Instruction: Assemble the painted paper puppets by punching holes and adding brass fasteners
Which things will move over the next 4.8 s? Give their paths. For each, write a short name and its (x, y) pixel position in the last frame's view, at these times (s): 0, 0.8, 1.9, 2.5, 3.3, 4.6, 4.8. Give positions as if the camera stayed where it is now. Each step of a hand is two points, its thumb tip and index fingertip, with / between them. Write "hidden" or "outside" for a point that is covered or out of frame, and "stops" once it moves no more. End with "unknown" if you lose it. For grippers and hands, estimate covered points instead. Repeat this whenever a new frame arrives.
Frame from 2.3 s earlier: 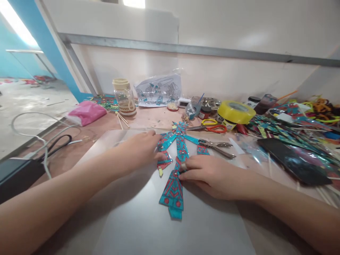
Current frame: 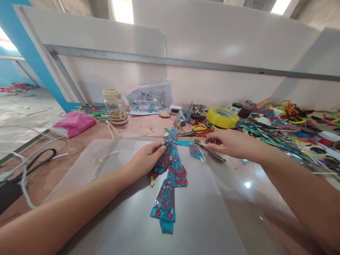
teal and red puppet leg piece: (164, 156) (153, 143) (155, 142) (150, 139) (151, 140) (153, 140) (155, 145)
metal hole punch pliers: (210, 150) (197, 142) stops
small clear bag of brass fasteners: (180, 119) (180, 119) (177, 122) (180, 123) (180, 125) (171, 115) (162, 117)
left hand: (169, 148)/(167, 157) (154, 132)/(156, 136) (158, 134)/(158, 138) (151, 130)/(151, 134) (153, 130)/(152, 135) (155, 131)/(154, 135) (157, 135)/(153, 127)
right hand: (205, 145)/(206, 146) (188, 118)/(186, 118) (177, 118)/(172, 118) (177, 113)/(178, 120) (183, 124)/(178, 124) (181, 114)/(173, 110) (176, 113)/(165, 107)

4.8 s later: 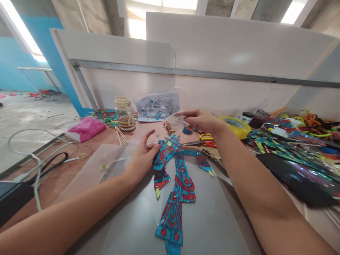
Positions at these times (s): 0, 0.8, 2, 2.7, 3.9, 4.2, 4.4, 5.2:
teal and red puppet leg piece: (161, 155) (161, 160) (159, 159) (160, 160) (164, 154) (165, 153) (164, 152) (175, 157)
small clear bag of brass fasteners: (170, 126) (163, 139) (163, 138) (160, 138) (179, 131) stops
single brass fastener: hidden hidden hidden hidden (186, 109) (172, 108) (167, 123) (180, 162)
left hand: (164, 144)/(160, 136) (168, 144)/(168, 142) (162, 140)/(164, 141) (168, 146)/(167, 143) (169, 148)/(165, 144) (169, 150)/(165, 139) (170, 150)/(170, 144) (177, 165)/(179, 162)
right hand: (184, 122)/(173, 116) (172, 136)/(172, 140) (169, 140)/(170, 141) (165, 140)/(166, 141) (188, 107)/(191, 106) (169, 105)/(176, 104) (166, 125)/(168, 125) (178, 162)/(181, 162)

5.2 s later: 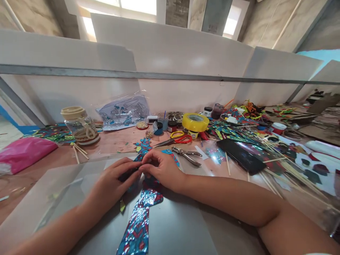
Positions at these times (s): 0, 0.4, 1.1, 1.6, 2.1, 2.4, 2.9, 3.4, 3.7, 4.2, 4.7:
teal and red puppet leg piece: (138, 162) (134, 161) (134, 162) (136, 163) (132, 162) (134, 162) (133, 164) (129, 160) (132, 164) (134, 167) (141, 166)
single brass fastener: (141, 167) (140, 166) (140, 166) (139, 169) (138, 166) (139, 165) (138, 168) (141, 162) (143, 160) (142, 162) (159, 195)
left hand: (139, 171)/(143, 167) (138, 169)/(137, 167) (137, 168)/(139, 165) (135, 170)/(137, 170) (134, 167)/(136, 167) (135, 168)/(137, 168) (134, 167)/(136, 167) (131, 164)/(131, 145) (130, 162)/(136, 159) (132, 166)/(138, 161) (133, 176)/(144, 177)
right hand: (136, 168)/(143, 166) (136, 169)/(140, 165) (138, 169)/(139, 170) (138, 169)/(140, 170) (138, 167)/(139, 166) (141, 166)/(139, 167) (139, 167)/(139, 168) (142, 163)/(143, 162) (143, 162)/(144, 160) (143, 161)/(143, 160) (160, 200)/(160, 200)

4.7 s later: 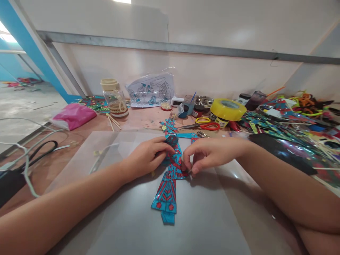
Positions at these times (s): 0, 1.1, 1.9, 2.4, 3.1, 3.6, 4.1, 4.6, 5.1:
teal and red painted paper puppet: (176, 163) (170, 180) (171, 156) (170, 153) (169, 152) (170, 156) stops
teal and red puppet leg piece: (171, 143) (173, 163) (165, 144) (167, 144) (162, 132) (162, 143) (165, 144) stops
single brass fastener: (191, 172) (190, 184) (178, 142) stops
left hand: (164, 150)/(173, 154) (171, 175)/(182, 182) (168, 147)/(171, 150) (170, 148)/(171, 150) (162, 138)/(165, 135) (165, 142)/(168, 141) (166, 144)/(173, 143) (164, 145)/(173, 141) (166, 147)/(173, 144)
right hand: (193, 177)/(191, 177) (190, 190)/(188, 197) (180, 141)/(179, 144) (181, 140)/(179, 142) (175, 143)/(175, 141) (176, 143)/(176, 144) (176, 144)/(177, 142) stops

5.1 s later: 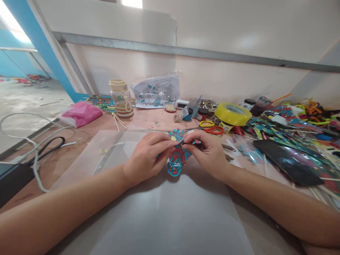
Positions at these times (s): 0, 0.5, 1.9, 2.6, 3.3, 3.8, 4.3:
teal and red painted paper puppet: (177, 157) (177, 146) (178, 148) (178, 147) (176, 145) (186, 132) (192, 148)
teal and red puppet leg piece: (171, 147) (169, 152) (166, 156) (171, 158) (172, 136) (179, 114) (200, 100)
single brass fastener: (182, 144) (179, 149) (181, 152) (182, 154) (190, 135) (197, 124) (216, 118)
left hand: (172, 149)/(179, 145) (175, 149)/(177, 149) (179, 153)/(176, 154) (177, 154)/(176, 155) (173, 142)/(166, 125) (175, 137)/(175, 132) (176, 140)/(187, 163)
right hand: (184, 144)/(185, 144) (182, 149)/(181, 150) (185, 152)/(183, 153) (188, 152)/(185, 158) (191, 136)/(192, 136) (197, 125)/(198, 125) (215, 120)/(204, 116)

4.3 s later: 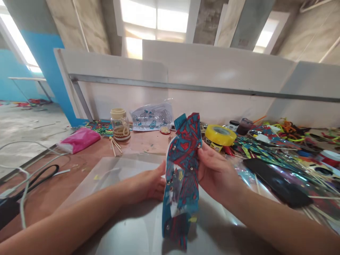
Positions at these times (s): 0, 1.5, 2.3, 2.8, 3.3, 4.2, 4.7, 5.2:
teal and red painted paper puppet: (182, 174) (160, 144) (179, 177) (174, 166) (180, 142) (166, 155) (148, 147) (164, 172)
teal and red puppet leg piece: (186, 131) (174, 159) (218, 216) (203, 192) (153, 172) (135, 189) (121, 190) (113, 223)
left hand: (169, 165)/(180, 188) (145, 96)/(151, 75) (118, 103)/(119, 104) unknown
right hand: (197, 149)/(189, 145) (169, 126)/(168, 109) (168, 137)/(161, 142) (173, 121)/(162, 125) unknown

